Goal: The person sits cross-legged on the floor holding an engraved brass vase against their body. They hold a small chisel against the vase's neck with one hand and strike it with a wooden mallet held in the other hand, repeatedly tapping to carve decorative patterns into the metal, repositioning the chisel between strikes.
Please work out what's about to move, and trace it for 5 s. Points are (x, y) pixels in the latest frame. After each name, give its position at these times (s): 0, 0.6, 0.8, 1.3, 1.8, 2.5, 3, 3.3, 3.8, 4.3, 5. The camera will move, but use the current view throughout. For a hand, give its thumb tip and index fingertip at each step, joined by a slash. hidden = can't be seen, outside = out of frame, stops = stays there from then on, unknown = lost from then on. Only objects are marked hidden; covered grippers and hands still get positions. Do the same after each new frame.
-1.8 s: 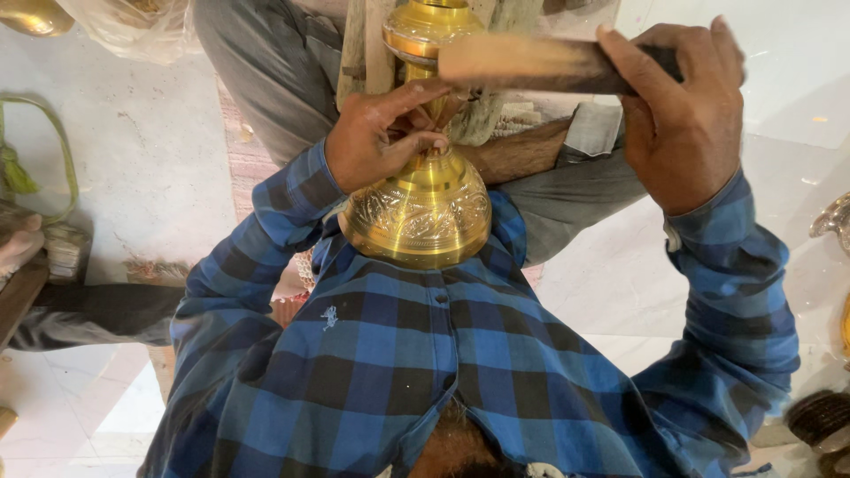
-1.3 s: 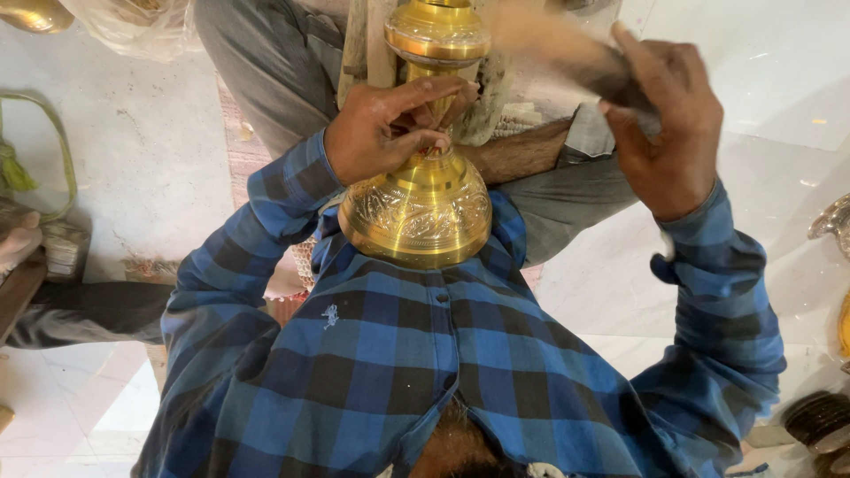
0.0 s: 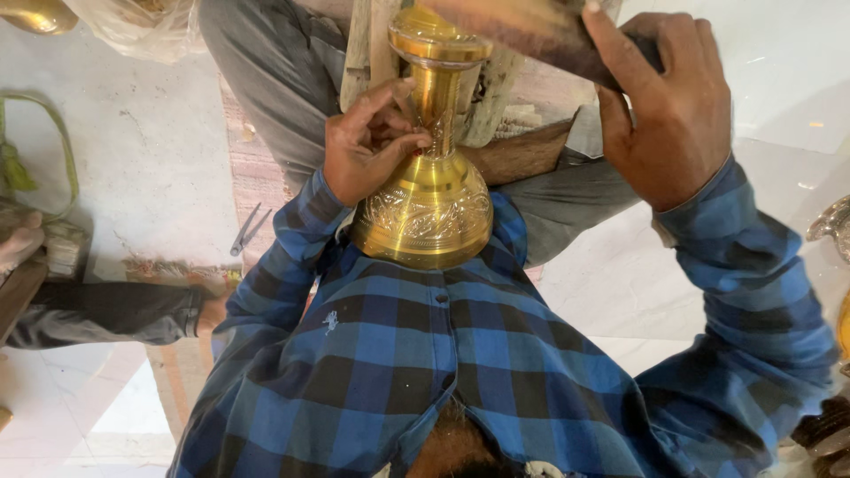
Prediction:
wooden mallet stick: (558, 36) (590, 23) (590, 20) (588, 28) (538, 39) (546, 37) (594, 31) (555, 48) (563, 58) (549, 76) (623, 66)
small chisel: (412, 113) (414, 104) (415, 104) (417, 103) (414, 106) (421, 106) (424, 109) (423, 109) (421, 113) (427, 106) (439, 104)
left hand: (425, 141)/(407, 81) (423, 136)/(407, 75) (423, 138)/(406, 71) (422, 138)/(411, 74) (420, 137)/(412, 71) (422, 133)/(428, 73) (418, 138)/(420, 77) (420, 136)/(423, 75) (417, 139)/(431, 82) (428, 130)/(423, 78) (435, 129)/(442, 76)
right hand: (617, 83)/(598, 24) (586, 55)/(568, 1) (583, 49)/(578, 0) (592, 59)/(589, 7) (600, 38)/outside (602, 64)/(589, 7) (591, 68)/(592, 4) (618, 49)/(569, 14) (606, 77)/(579, 29) (570, 134)/(588, 76) (616, 102)/(638, 35)

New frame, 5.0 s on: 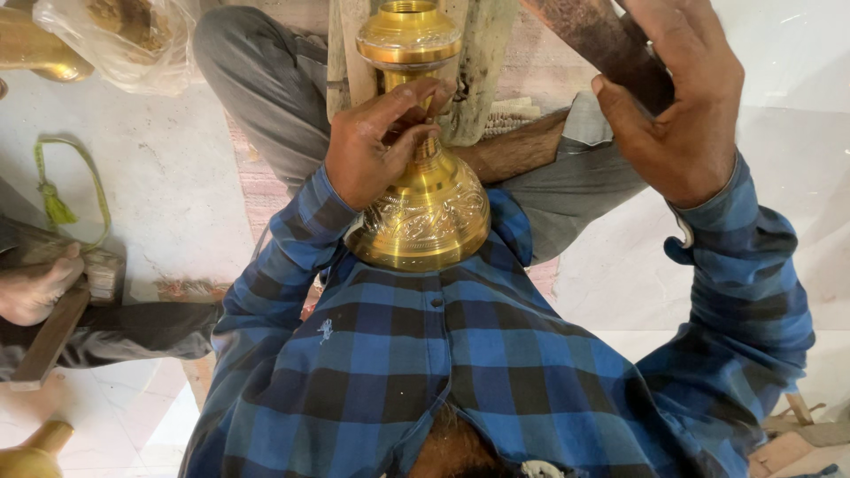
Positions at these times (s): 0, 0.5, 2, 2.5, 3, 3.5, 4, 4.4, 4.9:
wooden mallet stick: (611, 46) (562, 64) (625, 53) (612, 54) (605, 53) (621, 48) (577, 63) (604, 59) (618, 57)
right hand: (610, 84)/(621, 13) (601, 92)/(581, 41) (617, 102)/(640, 25) (621, 108)/(620, 35) (617, 106)/(619, 38) (625, 105)/(628, 34) (628, 105)/(608, 49) (624, 110)/(617, 39) (635, 109)/(617, 44)

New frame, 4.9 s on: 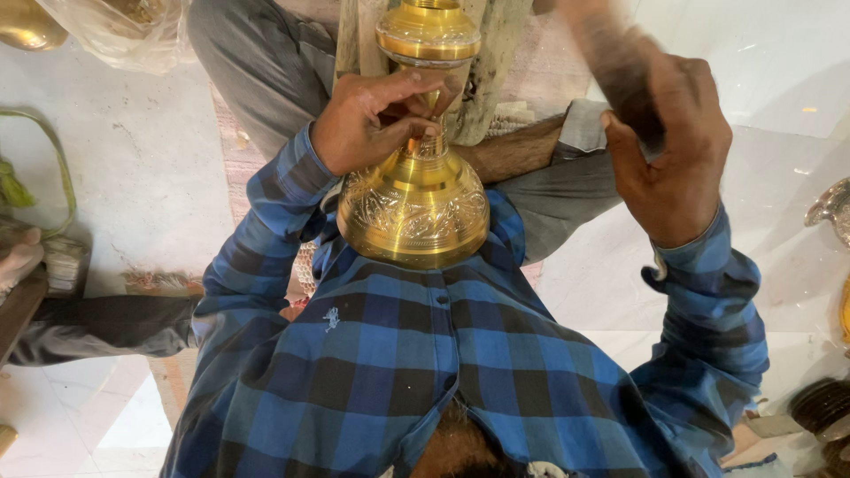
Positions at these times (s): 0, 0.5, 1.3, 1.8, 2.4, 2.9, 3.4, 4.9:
wooden mallet stick: (618, 69) (565, 84) (561, 82) (579, 64) (574, 83) (579, 80) stops
left hand: (432, 128)/(445, 77) (430, 128)/(441, 78) (421, 124)/(441, 79) (422, 130)/(435, 75) (419, 127)/(434, 77) (412, 121)/(437, 85) (420, 124)/(437, 83) (444, 115)/(456, 53)
right hand: (629, 119)/(619, 56) (624, 116)/(607, 60) (619, 120)/(614, 55) (614, 111)/(616, 45) (628, 105)/(603, 48) (632, 95)/(605, 44) (638, 87)/(605, 44) (591, 116)/(609, 67)

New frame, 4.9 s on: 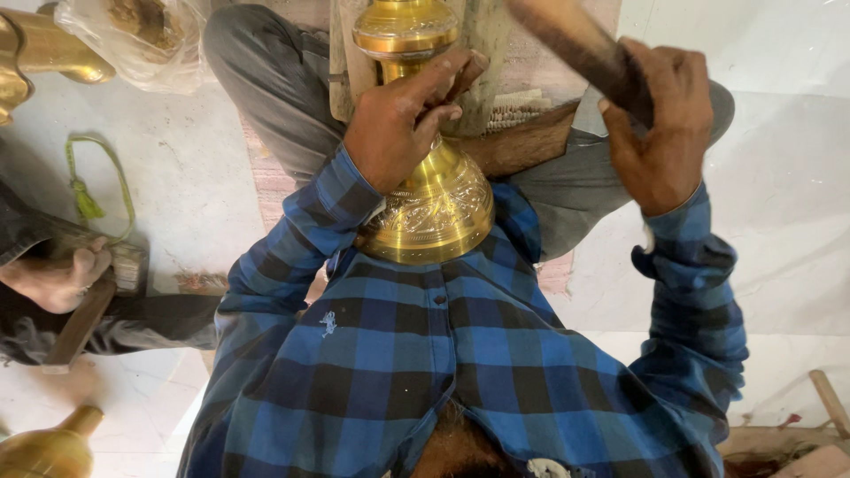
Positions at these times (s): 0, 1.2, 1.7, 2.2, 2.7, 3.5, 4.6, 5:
wooden mallet stick: (595, 56) (647, 55) (624, 68) (627, 66) (588, 71) (626, 59) (574, 60) (642, 57)
small chisel: (460, 82) (449, 84) (449, 84) (451, 82) (443, 97) stops
left hand: (457, 110)/(460, 46) (439, 110)/(447, 50) (433, 110)/(443, 52) (437, 107)/(450, 44) (435, 113)/(446, 52) (435, 116)/(446, 57) stops
right hand: (616, 98)/(630, 42) (634, 90)/(657, 32) (618, 100)/(614, 46) (619, 106)/(618, 45) (633, 100)/(633, 40) (631, 94)/(656, 30) (622, 101)/(611, 45) (627, 97)/(651, 27)

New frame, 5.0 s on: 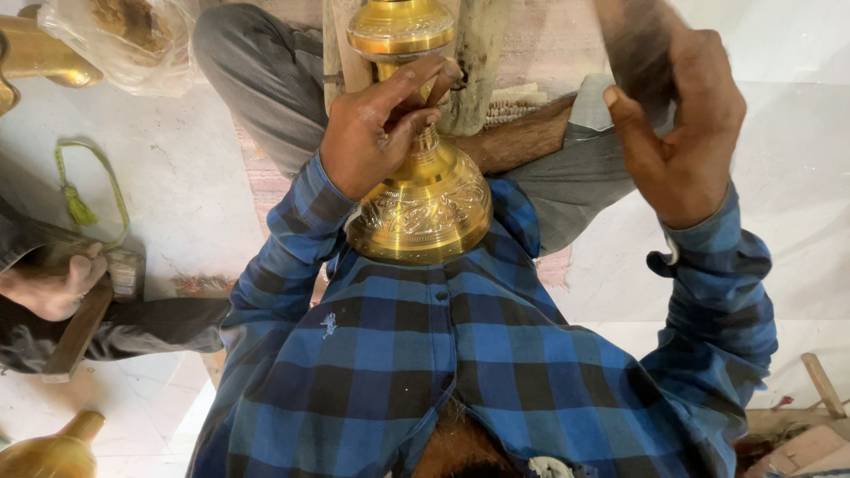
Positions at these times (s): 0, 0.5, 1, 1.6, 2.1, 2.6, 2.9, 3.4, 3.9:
wooden mallet stick: (637, 50) (650, 44) (573, 106) (543, 154) (512, 136) (591, 66) (573, 25) (575, 16) (596, 23)
small chisel: (440, 88) (442, 88) (281, 87) (328, 130) (334, 151) (417, 85) (408, 91) (412, 104) (422, 108)
left hand: (428, 111)/(436, 54) (430, 117)/(436, 59) (300, 84)/(250, 49) (334, 129)/(327, 100) (348, 163)/(326, 125) (430, 109)/(413, 54) (429, 104)/(400, 61) (434, 110)/(403, 75) (432, 118)/(413, 90)
right hand: (622, 91)/(646, 21) (625, 96)/(640, 23) (543, 148)/(561, 122) (526, 184)/(517, 160) (499, 165)/(487, 151) (594, 117)/(621, 58) (642, 62)/(607, 16) (635, 10)/outside (678, 38)/outside

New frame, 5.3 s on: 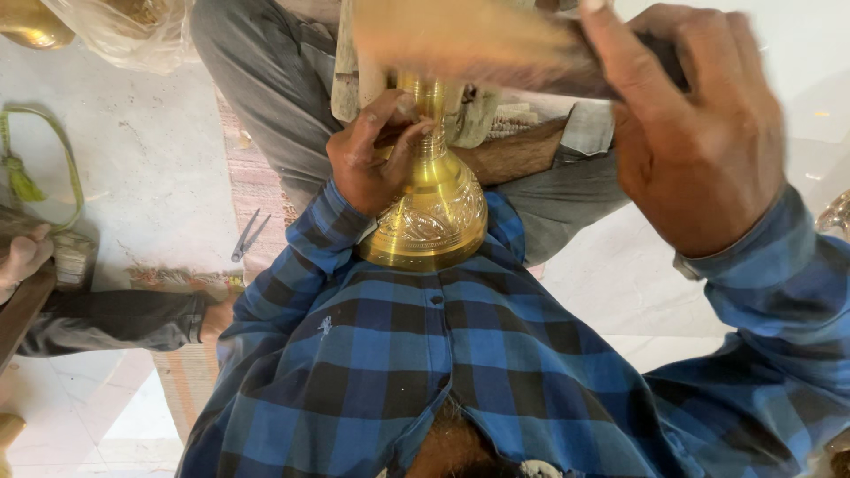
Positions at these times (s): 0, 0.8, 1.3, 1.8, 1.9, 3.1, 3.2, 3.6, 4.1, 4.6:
wooden mallet stick: (551, 53) (550, 63) (590, 50) (599, 52) (611, 48) (595, 64) (589, 53) (600, 79) (600, 85) (557, 84)
small chisel: (410, 112) (409, 114) (426, 100) (446, 94) (450, 91) (441, 102) (446, 103) (441, 120) (439, 117) (391, 66)
left hand: (422, 126)/(402, 91) (420, 125)/(410, 93) (430, 122)/(417, 78) (440, 117)/(447, 66) (440, 116)/(448, 66) (435, 125)/(441, 75) (437, 124)/(443, 78) (438, 128)/(448, 95) (437, 126)/(442, 97) (413, 103)/(387, 39)
right hand: (662, 77)/(599, 45) (632, 87)/(586, 18) (670, 73)/(605, 33) (652, 71)/(621, 28) (658, 63)/(630, 21) (653, 95)/(631, 41) (654, 95)/(626, 38) (649, 98)/(618, 55) (655, 97)/(628, 59) (594, 131)/(595, 72)

